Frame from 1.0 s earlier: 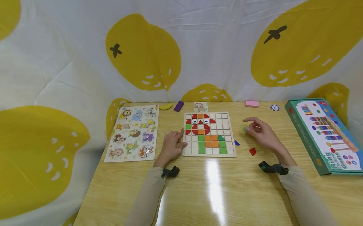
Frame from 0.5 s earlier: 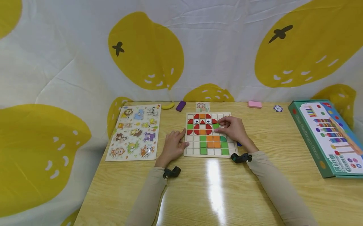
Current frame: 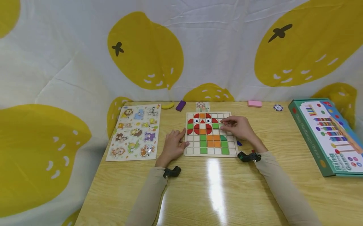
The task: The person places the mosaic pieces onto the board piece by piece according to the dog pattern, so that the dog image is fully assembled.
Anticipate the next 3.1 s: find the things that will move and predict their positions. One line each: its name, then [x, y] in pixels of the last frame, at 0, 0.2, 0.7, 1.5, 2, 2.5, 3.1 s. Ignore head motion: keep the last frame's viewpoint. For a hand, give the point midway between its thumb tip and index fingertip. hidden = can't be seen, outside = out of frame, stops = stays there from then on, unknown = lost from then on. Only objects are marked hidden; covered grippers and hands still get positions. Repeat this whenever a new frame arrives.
red quarter-circle mosaic piece: [255, 152] [255, 152] [257, 153] [225, 129] [216, 131] stops
right hand: [222, 126] [242, 132] [257, 154] [227, 131] [217, 131] [239, 137] [241, 141]

